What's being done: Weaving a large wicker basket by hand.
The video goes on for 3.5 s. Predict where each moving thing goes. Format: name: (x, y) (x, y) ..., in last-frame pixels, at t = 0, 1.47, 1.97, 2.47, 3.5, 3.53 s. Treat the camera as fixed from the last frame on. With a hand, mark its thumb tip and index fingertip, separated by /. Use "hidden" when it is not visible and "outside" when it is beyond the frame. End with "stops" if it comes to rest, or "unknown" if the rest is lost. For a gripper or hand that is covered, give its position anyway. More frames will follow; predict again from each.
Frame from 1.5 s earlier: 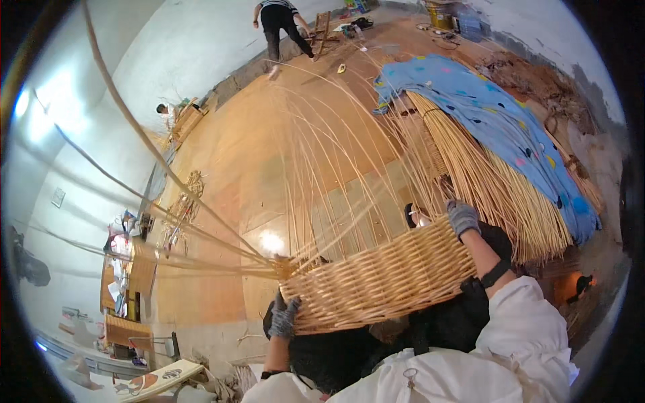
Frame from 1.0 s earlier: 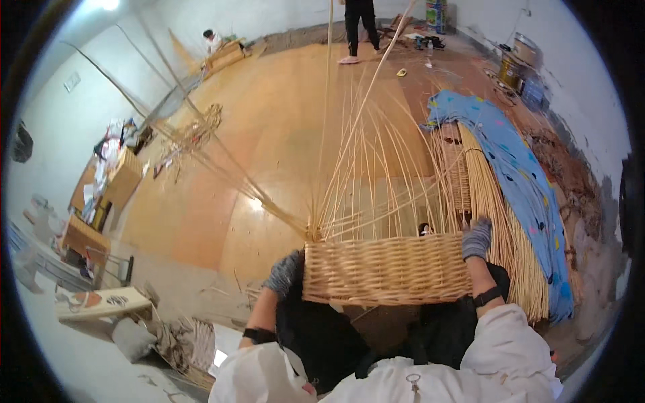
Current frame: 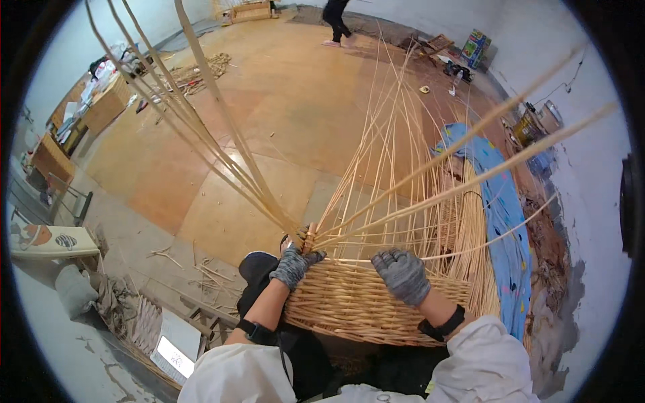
left hand: (327, 252)/(313, 234) (299, 275)/(287, 260) (323, 260)/(319, 259) (332, 252)/(314, 246) (362, 269)/(347, 263) (364, 269)/(349, 264)
right hand: (384, 269)/(379, 258) (338, 230)/(329, 237) (374, 253)/(370, 258) (398, 235)/(395, 228) (393, 229)/(410, 205) (390, 227)/(411, 201)

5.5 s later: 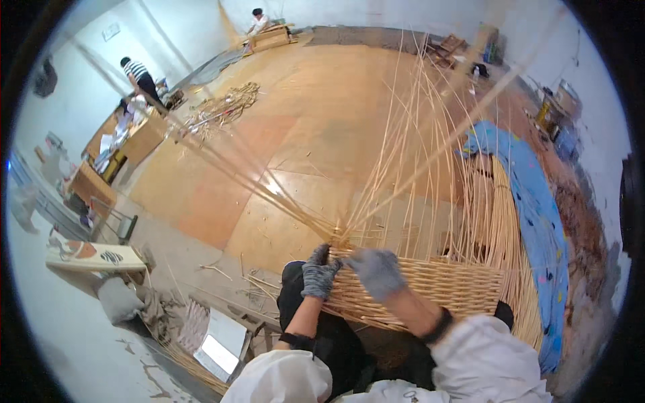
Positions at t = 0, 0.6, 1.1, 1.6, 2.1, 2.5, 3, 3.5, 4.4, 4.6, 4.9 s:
large unfinished wicker basket: (411, 290) (383, 291) (391, 288) (403, 291) (405, 289) (409, 291) (413, 293) (410, 298) (415, 295) (412, 298) (430, 292)
left hand: (339, 260)/(328, 246) (354, 249)/(346, 243) (351, 250)/(343, 244) (351, 251)/(340, 249) (357, 242)/(346, 244) (371, 240)/(365, 233) (388, 254)/(380, 251) (393, 256)/(375, 254) (433, 261)/(426, 262) (430, 266)/(420, 263) (446, 260)/(421, 254)
right hand: (346, 266)/(352, 263) (328, 231)/(343, 230) (342, 237)/(340, 228) (405, 232)/(406, 230) (404, 182)/(401, 179) (430, 233)/(426, 239) (421, 225)/(415, 221) (450, 220)/(454, 212) (446, 239)/(449, 230) (475, 223)/(476, 216) (499, 258)/(496, 255)

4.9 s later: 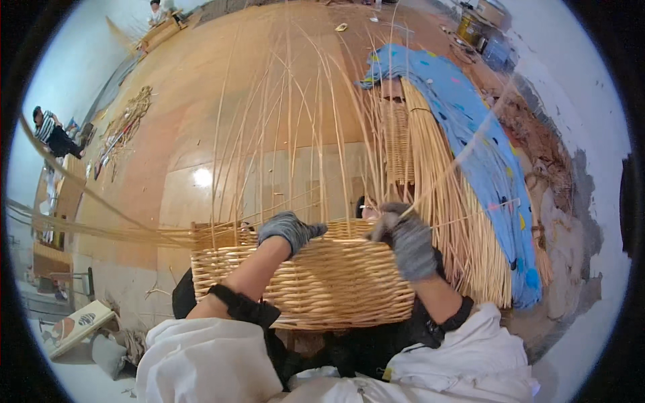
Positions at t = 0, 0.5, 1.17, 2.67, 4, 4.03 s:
large unfinished wicker basket: (307, 280) (306, 278) (287, 282) (278, 279) (295, 281) (300, 283)
left hand: (324, 231)/(295, 230) (364, 234)/(344, 215) (364, 248)/(364, 229) (221, 271)/(209, 255) (287, 234)/(277, 229) (297, 236)/(286, 234)
right hand: (390, 218)/(385, 215) (364, 179)/(371, 151) (445, 214)/(439, 212) (254, 208)/(256, 209) (302, 197)/(301, 179) (295, 186)/(295, 163)

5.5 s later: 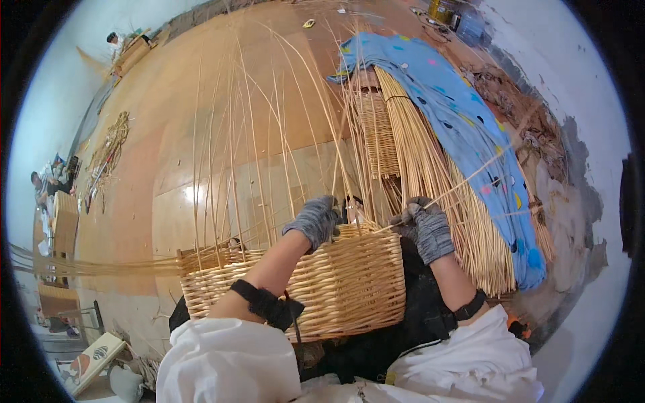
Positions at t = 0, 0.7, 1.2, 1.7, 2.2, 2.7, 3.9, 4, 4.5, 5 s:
large unfinished wicker basket: (300, 285) (286, 289) (288, 288) (274, 299) (285, 279) (291, 290) (255, 294) (257, 294) (273, 290) (267, 294)
left hand: (330, 218)/(331, 214) (360, 235)/(347, 222) (390, 224)/(377, 210) (409, 235)/(406, 224) (406, 234)/(407, 225) (367, 198)/(359, 191) (194, 278)/(193, 266) (194, 275)/(193, 264) (210, 282)/(200, 273) (221, 279)/(202, 269)
right hand: (404, 204)/(402, 204) (391, 184)/(391, 189) (425, 204)/(417, 208) (424, 212)/(417, 201) (380, 227)/(376, 220) (370, 228)/(380, 215) (164, 288)/(174, 279) (162, 287)/(169, 276) (258, 234)/(260, 233) (246, 215)/(246, 209)

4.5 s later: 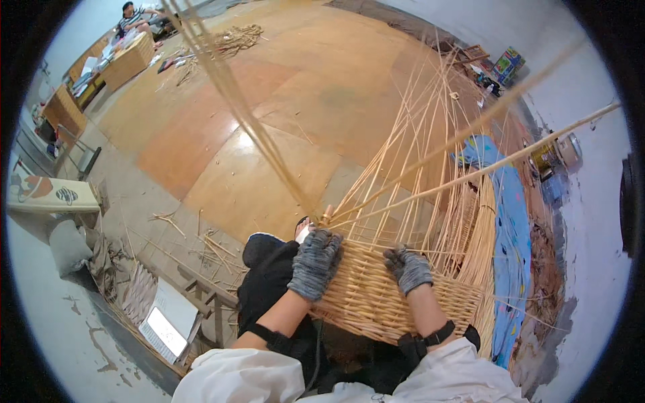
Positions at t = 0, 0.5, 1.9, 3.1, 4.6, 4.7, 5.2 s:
large unfinished wicker basket: (388, 292) (389, 293) (372, 296) (381, 288) (389, 290) stops
left hand: (336, 249)/(335, 236) (352, 255)/(338, 234) (448, 299)/(447, 276) (325, 256)/(315, 235) (339, 259)/(339, 232) (343, 263)/(345, 234) (353, 259)/(344, 245)
right hand: (399, 243)/(396, 242) (397, 221)/(397, 216) (491, 288)/(498, 278) (374, 212)/(366, 216) (386, 245)/(380, 248) (384, 244)/(378, 248) (412, 228)/(416, 219)

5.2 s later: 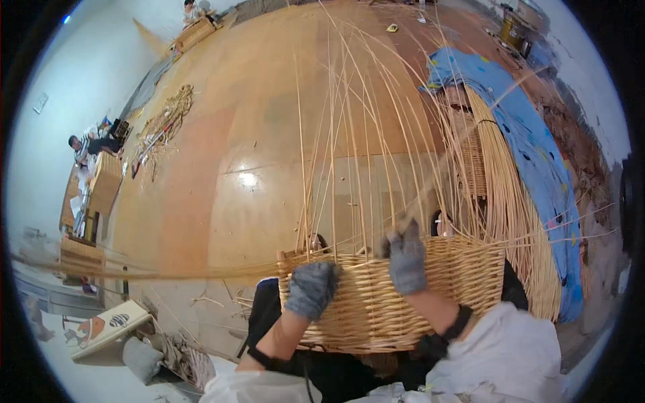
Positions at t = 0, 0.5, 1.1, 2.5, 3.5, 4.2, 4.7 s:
large unfinished wicker basket: (388, 297) (396, 301) (400, 300) (403, 291) (403, 276) (407, 268) (422, 281)
left hand: (343, 278)/(331, 266) (399, 279)/(382, 252) (396, 241)/(391, 235) (443, 282)/(444, 263) (314, 247)/(310, 245) (320, 257)/(319, 254) (329, 258)/(327, 259)
right hand: (383, 223)/(388, 206) (393, 207)/(396, 187) (469, 236)/(460, 238) (497, 242)/(502, 236) (342, 256)/(340, 246) (333, 256)/(344, 246) (341, 273)/(347, 261)

